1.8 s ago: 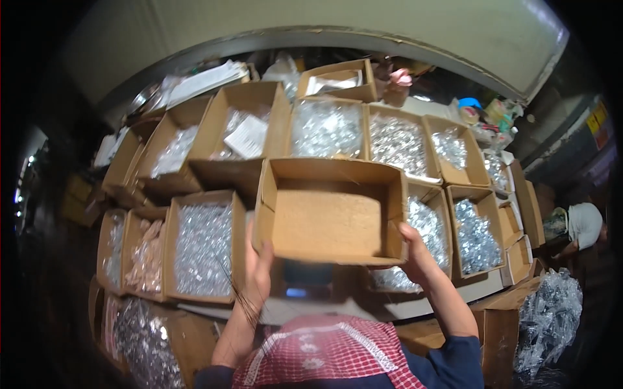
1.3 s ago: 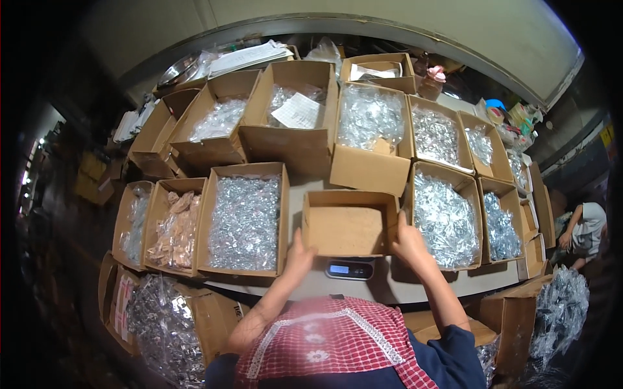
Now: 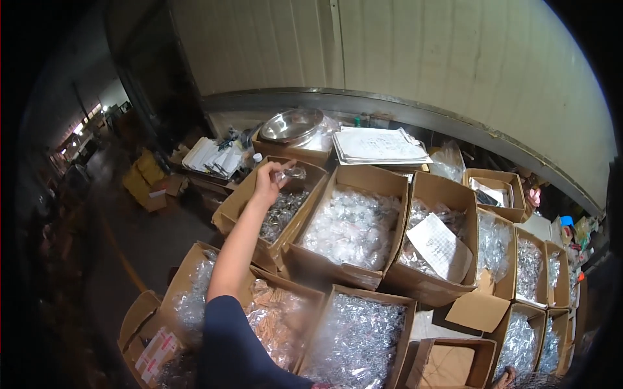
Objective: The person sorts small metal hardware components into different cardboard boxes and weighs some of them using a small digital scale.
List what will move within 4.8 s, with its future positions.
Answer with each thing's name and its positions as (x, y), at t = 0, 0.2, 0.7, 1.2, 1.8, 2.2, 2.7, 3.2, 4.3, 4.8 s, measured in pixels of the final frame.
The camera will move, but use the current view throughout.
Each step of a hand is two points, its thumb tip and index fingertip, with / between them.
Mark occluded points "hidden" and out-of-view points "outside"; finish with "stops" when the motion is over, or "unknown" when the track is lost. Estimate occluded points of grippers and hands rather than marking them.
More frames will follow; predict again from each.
small bag of dark metal parts: (291, 175) (306, 178) (361, 190) (410, 218) (475, 260) hidden hidden hidden hidden hidden
small bag of white plastic parts: hidden hidden (366, 198) (417, 220) (485, 253) hidden hidden hidden hidden hidden
small clear bag of hardware: hidden hidden hidden hidden (489, 245) (465, 376) hidden hidden hidden hidden
small bag of silver screws: hidden hidden hidden hidden hidden hidden (506, 241) (516, 251) (554, 259) (529, 333)
left hand: (276, 166)/(279, 167) (312, 158)/(313, 165) (369, 192)/(370, 195) (444, 208)/(442, 204) (494, 247)/(495, 253) (496, 308)/(496, 300) (507, 234)/(509, 235) (518, 257)/(517, 253) (562, 251)/(559, 253) (535, 322)/(533, 320)
right hand: (505, 373)/(507, 368) (505, 372)/(507, 366) (504, 373)/(506, 368) (503, 374)/(504, 369) (502, 373)/(503, 368) (502, 373)/(503, 368) (532, 368)/(533, 363) (533, 368)/(535, 363) (531, 367)/(533, 363) (546, 329)/(545, 326)

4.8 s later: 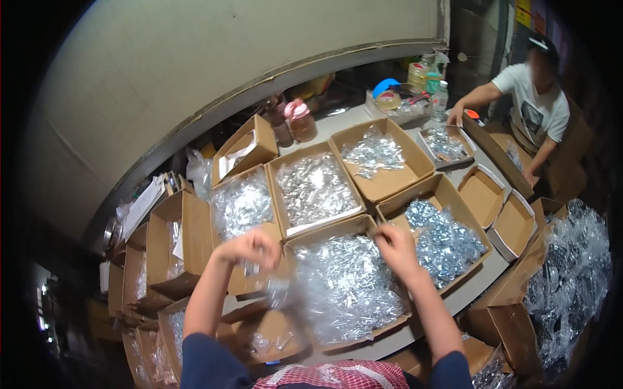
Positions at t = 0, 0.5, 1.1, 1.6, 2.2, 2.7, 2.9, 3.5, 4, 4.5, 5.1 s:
small bag of metal pins: hidden hidden (409, 179) (395, 185) hidden hidden hidden hidden hidden hidden hidden
small bag of bluish metal fittings: hidden hidden hidden (402, 205) (279, 289) (246, 331) (246, 331) (246, 331) (246, 331) (246, 331) hidden
small bag of wooden dowels: hidden hidden hidden hidden hidden hidden hidden (139, 335) (141, 352) (143, 371) (233, 360)
left hand: (269, 268)/(271, 265) (217, 314)/(217, 306) (202, 329)/(193, 325) (206, 329)/(199, 324) (208, 330)/(205, 323) (197, 326)/(192, 324) (168, 325)/(170, 324) (141, 332)/(141, 329) (145, 359)/(144, 362) (142, 354)/(145, 352) (202, 371)/(198, 365)
right hand: (379, 237)/(375, 234) (325, 196)/(324, 187) (412, 201)/(424, 174) (402, 203)/(399, 190) (275, 296)/(279, 293) (321, 307)/(319, 300) (358, 309)/(356, 298) (372, 290)/(377, 281) (385, 276)/(391, 267) (376, 287)/(380, 278) (347, 291)/(349, 278)

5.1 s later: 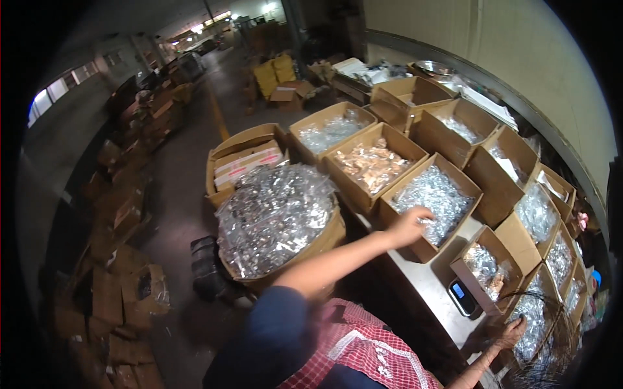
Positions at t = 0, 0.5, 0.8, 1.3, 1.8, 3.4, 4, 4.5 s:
large bag of metal hinges: hidden hidden hidden (258, 178) (252, 173) (487, 262) (487, 262) hidden
large bag of metal brackets: hidden hidden hidden hidden hidden (412, 277) (505, 284) (488, 270)
left hand: (427, 226)/(432, 219) (299, 203)/(289, 168) (266, 185)/(254, 163) (250, 183)/(257, 179) (251, 181)/(251, 172) (413, 276)/(421, 262) (431, 255)/(435, 251) (414, 269)/(419, 263)
right hand: (520, 319)/(524, 316) (523, 321)/(528, 316) (524, 317)/(529, 313) (525, 324)/(531, 321) (521, 329)/(528, 327) (481, 309)/(496, 283) (520, 283)/(517, 277) (436, 298)/(433, 294)

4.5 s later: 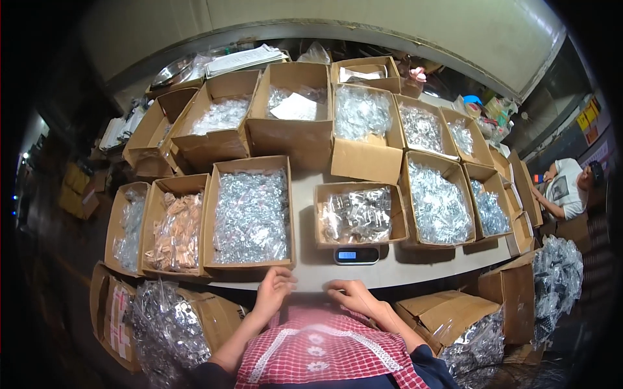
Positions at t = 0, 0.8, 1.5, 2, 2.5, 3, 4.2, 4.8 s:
small open cardboard box: (360, 214) (360, 214) (386, 224) (510, 162) (520, 160) (519, 150) (358, 212) (360, 215)
large bag of metal brackets: (357, 215) (357, 215) (379, 228) (508, 159) (503, 160) (506, 161) hidden hidden
left hand: (291, 285)/(290, 276) (324, 293)/(320, 276) (324, 251)/(326, 241) (329, 173)/(315, 162) (255, 209)/(247, 205) (257, 210)/(249, 207) (321, 231)/(311, 210) (159, 136)/(158, 131)
right hand: (332, 291)/(328, 286) (396, 273)/(408, 261) (430, 245)/(420, 235) (529, 194)/(517, 189) (513, 169)/(530, 167) (520, 168)/(534, 154) (403, 224)/(408, 197) (439, 228)/(440, 223)

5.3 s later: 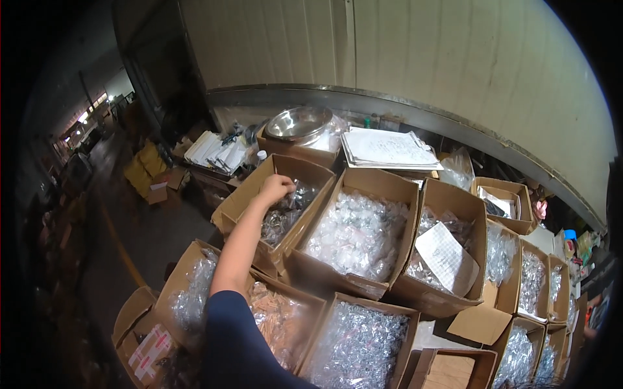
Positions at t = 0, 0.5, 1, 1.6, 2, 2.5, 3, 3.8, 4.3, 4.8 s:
small bag of dark metal parts: (294, 193) (275, 174) hidden hidden hidden (466, 214) (478, 364) (479, 383) hidden hidden
small clear bag of hardware: hidden hidden hidden hidden hidden (464, 222) (470, 357) (474, 388) hidden hidden
small bag of silver screws: hidden hidden hidden hidden hidden hidden hidden (495, 260) (510, 291) (519, 310)
left hand: (295, 190)/(293, 190) (275, 151)/(278, 154) (359, 203)/(359, 200) (375, 201)/(374, 197) (444, 199)/(442, 198) (464, 200)/(461, 203) (484, 353)/(476, 352) (492, 257)/(492, 252) (513, 274)/(515, 279) (528, 296)/(527, 298)
right hand: (504, 387)/(507, 383) (501, 383)/(504, 380) (501, 385)/(502, 381) (499, 385)/(502, 380) (499, 387)/(501, 383) (498, 384)/(500, 381) (498, 384)/(500, 379) (548, 341)/(549, 335) (524, 276)/(526, 271) (536, 291)/(537, 289)

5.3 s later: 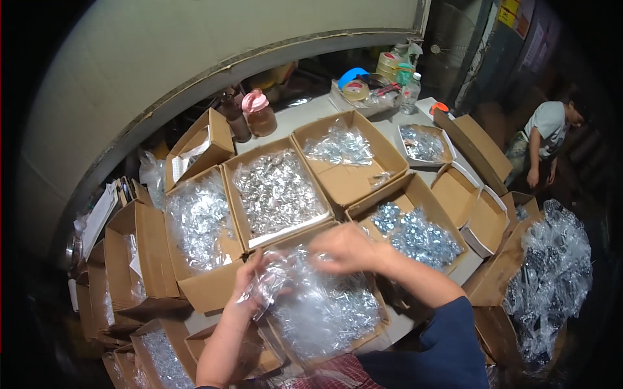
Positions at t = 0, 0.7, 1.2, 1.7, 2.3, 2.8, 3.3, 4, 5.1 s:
small bag of silver screws: (270, 279) (241, 349) (239, 356) (239, 356) hidden hidden hidden hidden hidden
small bag of bluish metal fittings: hidden (363, 235) (320, 285) (310, 295) (211, 344) stops
small bag of wooden dowels: hidden hidden hidden hidden hidden hidden (134, 381) (130, 388) outside
left hand: (256, 252)/(281, 254) (238, 348)/(235, 334) (192, 379)/(191, 373) outside (171, 338)/(166, 335) (123, 354)/(125, 348) (128, 376)/(127, 370) (128, 380)/(130, 379) (108, 385)/(111, 388)
right hand: (319, 250)/(319, 244) (364, 221)/(347, 213) (297, 280)/(297, 278) (296, 282)/(301, 282) (282, 317)/(281, 308) (339, 292)/(338, 279) (357, 273)/(357, 261) (360, 271)/(360, 261) (317, 301)/(318, 287)

